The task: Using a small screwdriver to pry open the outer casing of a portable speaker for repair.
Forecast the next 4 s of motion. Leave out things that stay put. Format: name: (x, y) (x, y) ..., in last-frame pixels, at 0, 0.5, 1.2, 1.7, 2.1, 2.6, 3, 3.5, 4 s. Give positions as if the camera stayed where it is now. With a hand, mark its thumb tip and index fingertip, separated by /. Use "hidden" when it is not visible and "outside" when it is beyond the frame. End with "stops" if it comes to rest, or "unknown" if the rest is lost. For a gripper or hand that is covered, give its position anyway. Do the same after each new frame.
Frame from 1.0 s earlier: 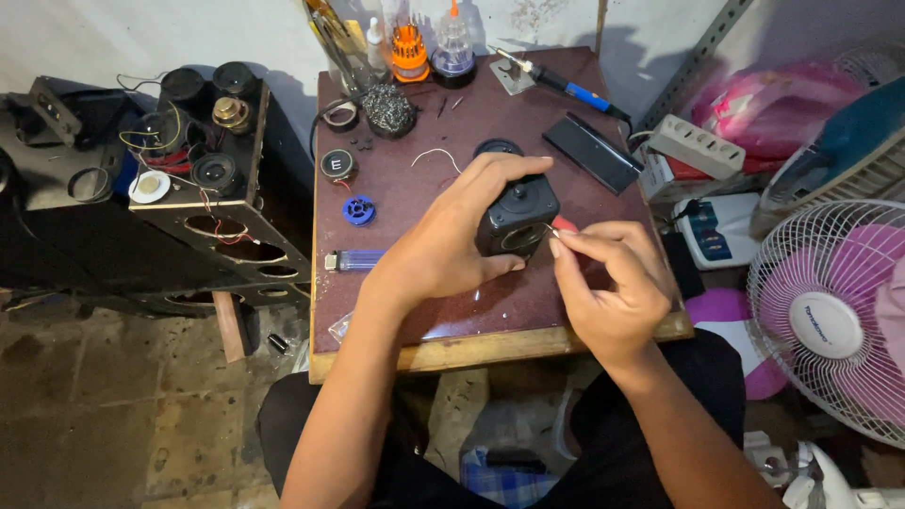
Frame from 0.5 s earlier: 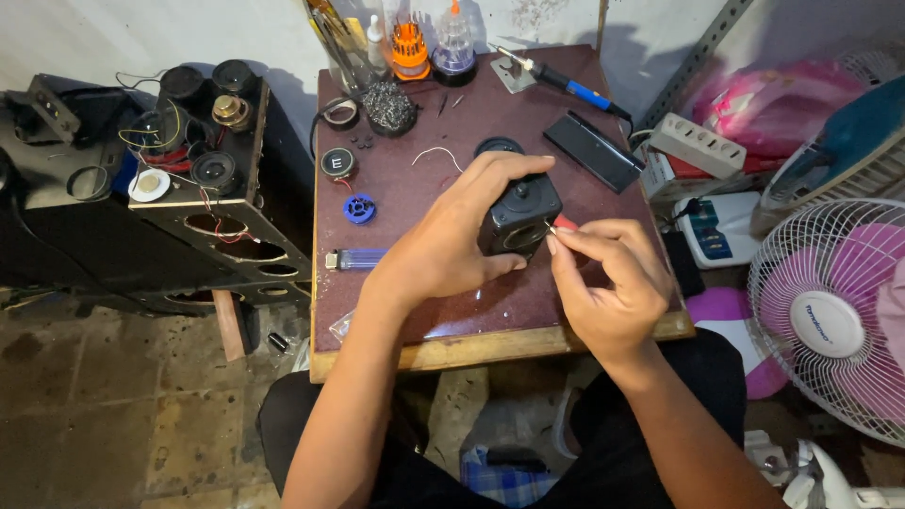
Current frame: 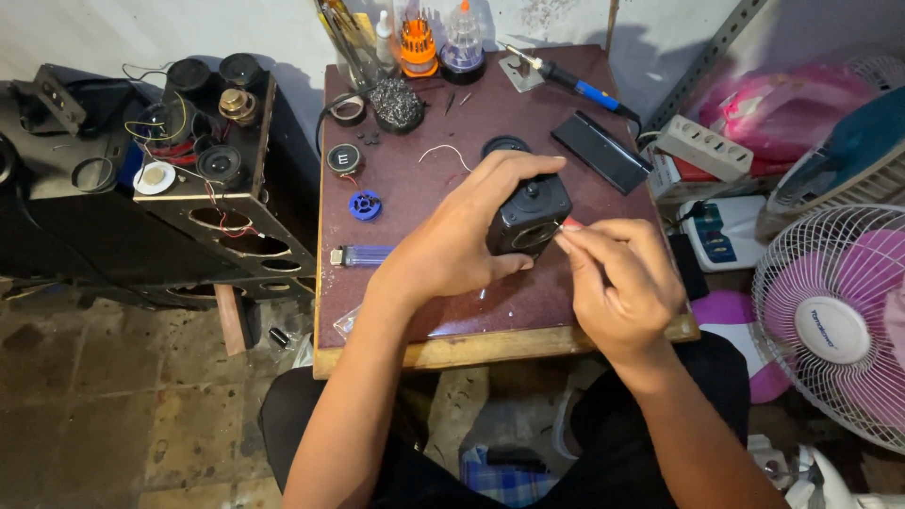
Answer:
right hand: (563, 232)/(570, 229) (572, 213)/(572, 218) (573, 226)/(582, 224) (567, 225)/(577, 221) (569, 214)/(577, 216) (570, 208)/(580, 209) (569, 218)/(578, 215) (567, 210)/(573, 213) (568, 207)/(574, 213)

